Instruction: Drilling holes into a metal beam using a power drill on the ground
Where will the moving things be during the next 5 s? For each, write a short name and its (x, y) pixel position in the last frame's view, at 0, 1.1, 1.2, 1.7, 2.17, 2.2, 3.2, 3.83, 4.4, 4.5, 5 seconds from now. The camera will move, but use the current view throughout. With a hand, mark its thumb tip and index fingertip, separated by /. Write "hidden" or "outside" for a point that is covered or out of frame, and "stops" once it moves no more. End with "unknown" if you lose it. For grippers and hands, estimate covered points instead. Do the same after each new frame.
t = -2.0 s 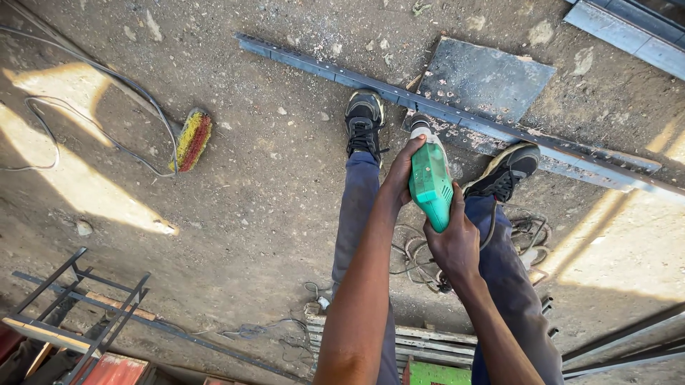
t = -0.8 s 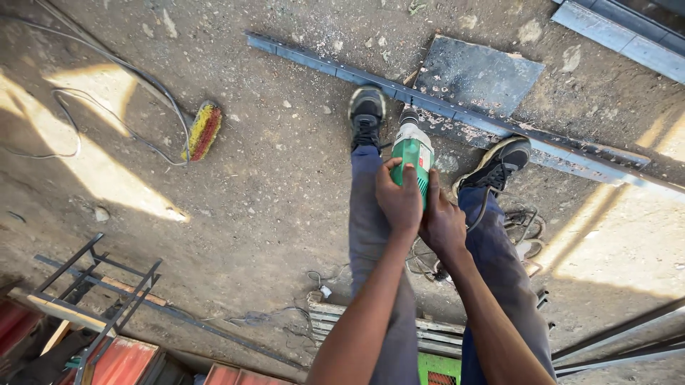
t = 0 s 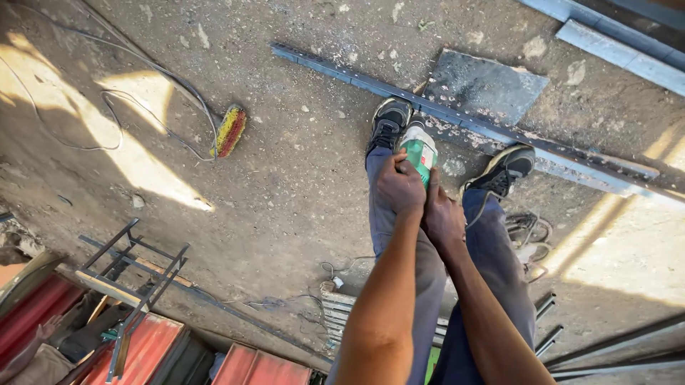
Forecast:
left hand: (398, 164)/(406, 159) (409, 164)/(411, 162) (408, 161)/(411, 159) (408, 158)/(409, 157) (408, 155)/(408, 152) stops

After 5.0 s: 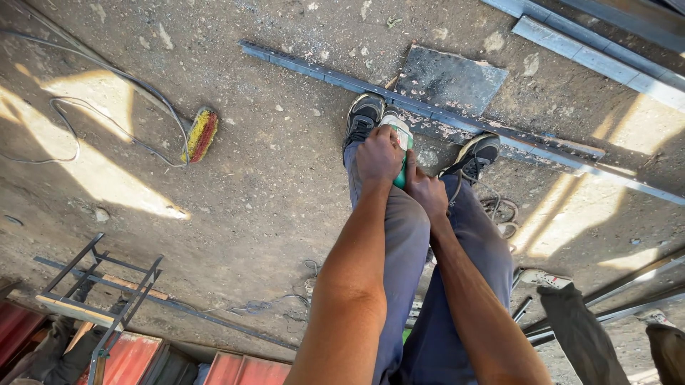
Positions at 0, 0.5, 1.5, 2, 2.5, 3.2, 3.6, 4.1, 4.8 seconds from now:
green and silver power drill: (397, 142) (398, 143) (431, 166) (432, 166) (428, 168) (427, 170) (426, 171) (428, 171) (430, 164)
left hand: (391, 142)/(394, 141) (388, 139)/(392, 141) (433, 158)/(417, 150) (443, 163)/(414, 150) (440, 167)/(412, 152) (437, 171)/(412, 154) (437, 172)/(412, 154) (440, 173)/(415, 155) (434, 159)/(413, 145)
right hand: (407, 188)/(414, 149) (412, 184)/(412, 148) (428, 209)/(448, 175) (433, 208)/(450, 174) (427, 210)/(446, 175) (424, 212)/(443, 178) (425, 211)/(443, 177) (428, 211)/(446, 177) (430, 207)/(447, 169)

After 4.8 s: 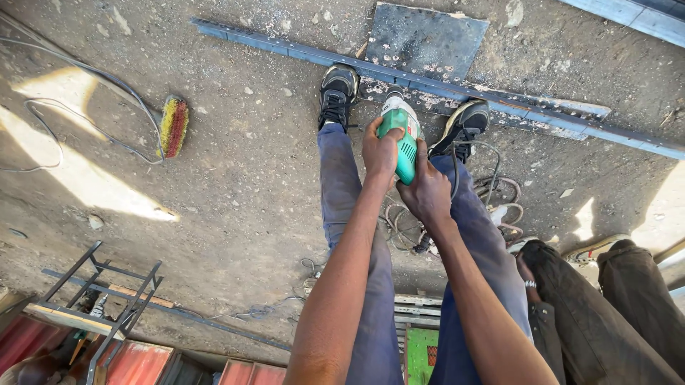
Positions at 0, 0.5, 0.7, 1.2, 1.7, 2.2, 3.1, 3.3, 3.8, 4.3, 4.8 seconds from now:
left hand: (402, 127)/(381, 116) (391, 125)/(377, 114) (373, 124)/(373, 116) (394, 133)/(373, 137) (399, 139)/(380, 142) (401, 138)/(380, 140) (401, 136)/(381, 139) (401, 135)/(380, 138) (397, 140)/(388, 128) (404, 146)/(404, 139) (398, 137)/(400, 134)
right hand: (404, 184)/(419, 139) (397, 181)/(413, 136) (392, 182)/(408, 138) (393, 188)/(405, 145) (396, 188)/(409, 147) (398, 188)/(411, 145) (398, 186)/(412, 143) (398, 186)/(412, 142) (394, 190)/(406, 150) (407, 181)/(409, 156) (402, 178)/(405, 139)

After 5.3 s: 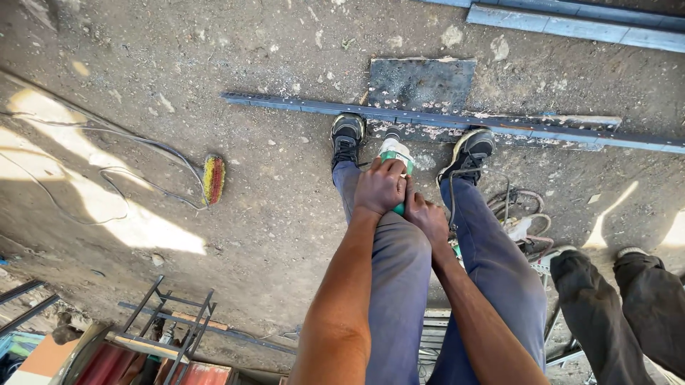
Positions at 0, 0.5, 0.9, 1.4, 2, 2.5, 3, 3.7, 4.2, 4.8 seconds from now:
green and silver power drill: (395, 168) (396, 169) (398, 168) (399, 168) (400, 168) (402, 168) (401, 167) (398, 170) (431, 211) (436, 187)
left hand: (400, 177)/(403, 175) (403, 177)/(405, 175) (404, 176)/(406, 175) (405, 176)/(406, 174) (407, 176)/(408, 174) (406, 174)/(408, 173) (403, 177)/(406, 175) (403, 171)/(404, 167) (438, 204)/(411, 191) (452, 185)/(433, 172)
right hand: (410, 209)/(411, 180) (410, 208)/(413, 191) (410, 209)/(412, 193) (409, 209)/(414, 187) (413, 209)/(415, 186) (418, 207)/(414, 185) (416, 207)/(414, 191) (418, 206)/(414, 185) (434, 257)/(449, 219) (432, 229)/(452, 197)

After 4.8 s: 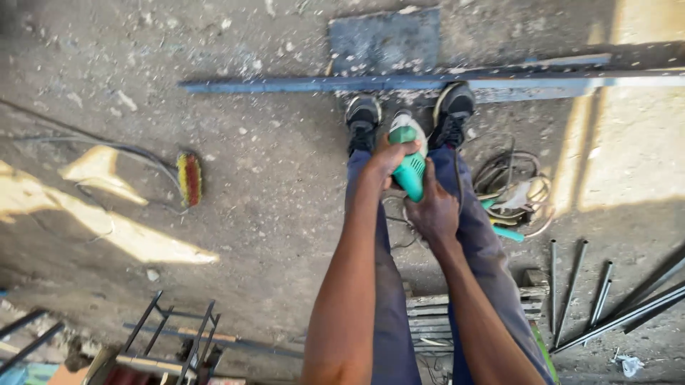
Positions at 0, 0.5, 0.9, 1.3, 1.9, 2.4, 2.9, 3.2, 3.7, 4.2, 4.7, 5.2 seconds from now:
green and silver power drill: (408, 153) (404, 146) (409, 144) (413, 145) (408, 143) (408, 143) (407, 140) (404, 140) (404, 143) (414, 138) (399, 138) (399, 140)
left hand: (424, 147)/(404, 138) (417, 137)/(386, 127) (425, 135)/(393, 125) (430, 132)/(404, 121) (420, 132)/(389, 120) (420, 131)/(386, 123) (418, 130)/(385, 121) (393, 132)/(383, 121) (412, 147)/(412, 141) (425, 144)/(429, 140) (401, 150)/(407, 148) (406, 150)/(411, 147)
right hand: (410, 200)/(427, 161) (412, 194)/(427, 154) (416, 193)/(431, 153) (422, 191)/(436, 149) (414, 191)/(430, 149) (417, 190)/(431, 149) (415, 189)/(431, 146) (413, 187)/(423, 142) (423, 192)/(423, 151) (438, 182)/(433, 139) (417, 188)/(416, 148) (417, 189)/(418, 147)

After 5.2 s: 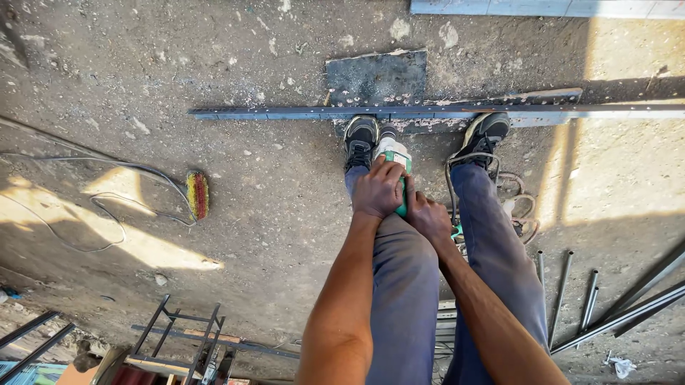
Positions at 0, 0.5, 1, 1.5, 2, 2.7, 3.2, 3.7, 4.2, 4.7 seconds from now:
green and silver power drill: (393, 169) (394, 168) (396, 169) (396, 168) (399, 169) (399, 167) (398, 167) (399, 166) (400, 166) (427, 181)
left hand: (399, 180)/(404, 178) (399, 180)/(405, 176) (402, 180)/(407, 177) (402, 177)/(408, 174) (404, 177)/(409, 174) (403, 175)/(410, 173) (400, 174)/(406, 172) (399, 172)/(407, 171) (398, 169)/(404, 167) (427, 182)/(432, 177)
right hand: (409, 212)/(410, 174) (412, 210)/(411, 173) (414, 210)/(413, 173) (414, 209)/(414, 171) (416, 208)/(415, 174) (413, 210)/(415, 173) (415, 207)/(413, 171) (419, 205)/(415, 171) (420, 199)/(411, 169) (431, 229)/(442, 189)

